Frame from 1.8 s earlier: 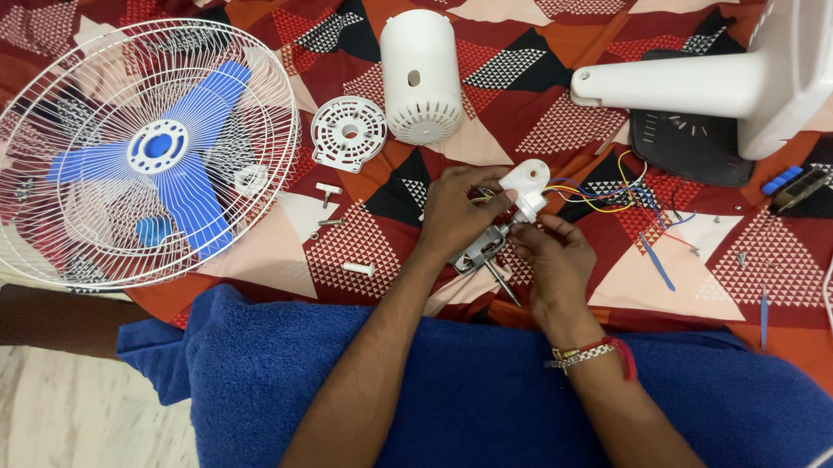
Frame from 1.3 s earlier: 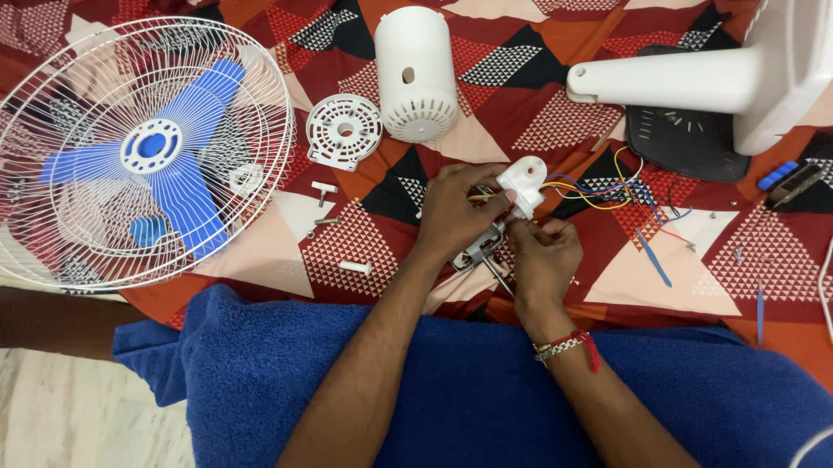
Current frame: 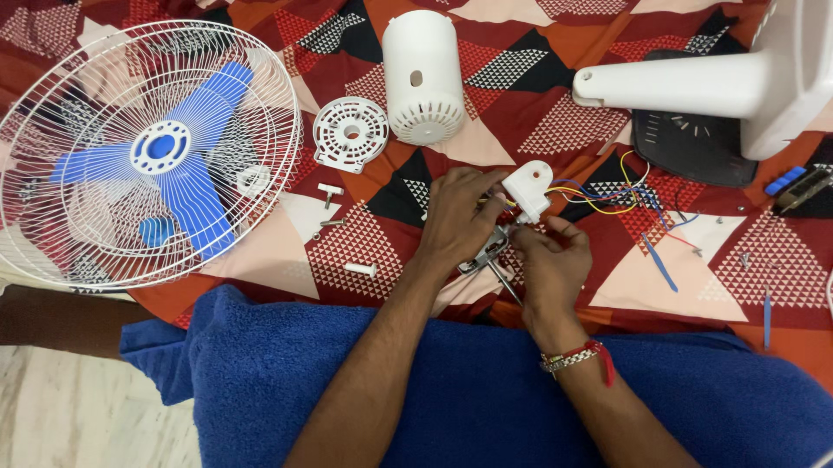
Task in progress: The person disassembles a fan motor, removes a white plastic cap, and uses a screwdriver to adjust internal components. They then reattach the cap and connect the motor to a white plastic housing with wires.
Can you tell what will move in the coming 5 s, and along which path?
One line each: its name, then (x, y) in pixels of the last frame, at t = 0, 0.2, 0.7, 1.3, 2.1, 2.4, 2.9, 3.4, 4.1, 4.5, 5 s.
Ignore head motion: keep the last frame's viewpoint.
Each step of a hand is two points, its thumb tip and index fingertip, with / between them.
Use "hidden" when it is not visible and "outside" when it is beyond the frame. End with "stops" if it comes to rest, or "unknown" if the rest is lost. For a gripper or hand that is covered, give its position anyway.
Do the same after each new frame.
metal fan motor with shaft and wires: (483, 246) (484, 246) (484, 245) (484, 246) (478, 236) (464, 220) stops
left hand: (499, 201)/(506, 172) (499, 207)/(506, 173) (501, 209)/(507, 174) (501, 210)/(507, 174) (499, 228)/(508, 209) (516, 241)/(516, 218) (515, 250)/(514, 216) (513, 255)/(517, 220) (506, 259)/(517, 229) (505, 260)/(508, 227) (507, 266)/(513, 226)
right hand: (518, 232)/(549, 221) (520, 223)/(550, 217) (520, 237)/(515, 238) (523, 225)/(512, 237) (510, 251)/(509, 231) (521, 246)/(513, 227) (516, 245)/(514, 228) (515, 245)/(511, 230) (510, 242)/(510, 233) (508, 253)/(510, 232) (513, 250)/(514, 232)

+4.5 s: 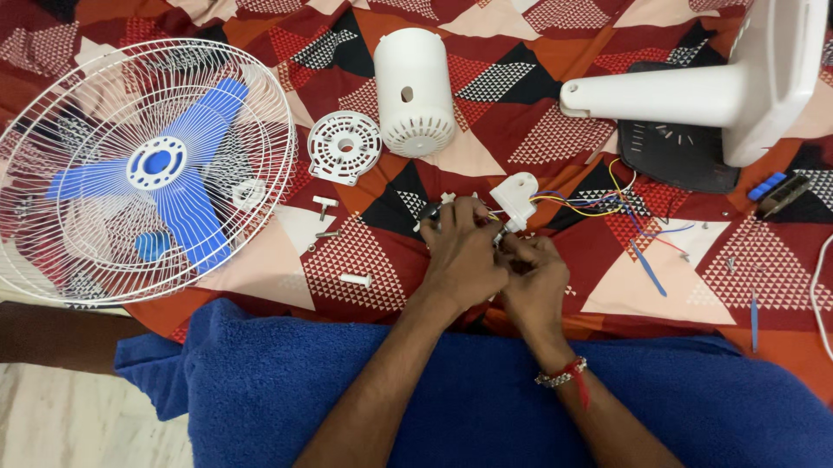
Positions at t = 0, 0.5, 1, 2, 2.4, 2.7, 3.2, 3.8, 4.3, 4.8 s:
metal fan motor with shaft and wires: (453, 227) (455, 227) (484, 240) (463, 244) stops
white plastic neck bracket: (514, 196) (514, 196) (514, 196) (538, 247) (540, 235) stops
left hand: (498, 266)/(501, 234) (501, 272)/(505, 233) (506, 269)/(478, 199) (508, 280)/(511, 274) (513, 269)/(517, 264) (518, 266)/(509, 261) (517, 260)/(498, 261) (518, 250)/(493, 257) (510, 248)/(501, 252) (511, 248)/(496, 258)
right hand: (502, 259)/(503, 239) (506, 257)/(507, 239) (551, 216)/(571, 203) (537, 266)/(525, 228) (531, 273)/(532, 206) (535, 268)/(531, 210) (546, 265)/(548, 186) (541, 265)/(533, 201) (544, 260)/(536, 214) (546, 259)/(538, 215)

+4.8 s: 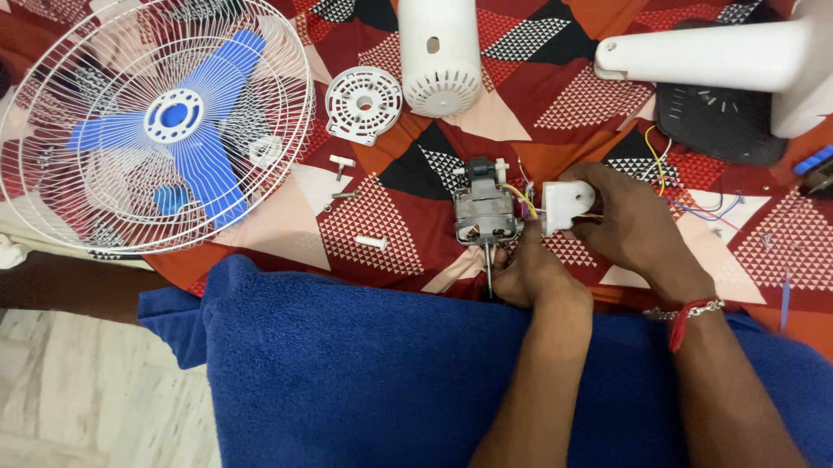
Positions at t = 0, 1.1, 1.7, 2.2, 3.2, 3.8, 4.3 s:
left hand: (533, 217)/(516, 228) (506, 262)/(491, 144) (499, 257)/(496, 146) stops
right hand: (572, 230)/(566, 182) (548, 237)/(547, 216) (537, 240)/(541, 216) stops

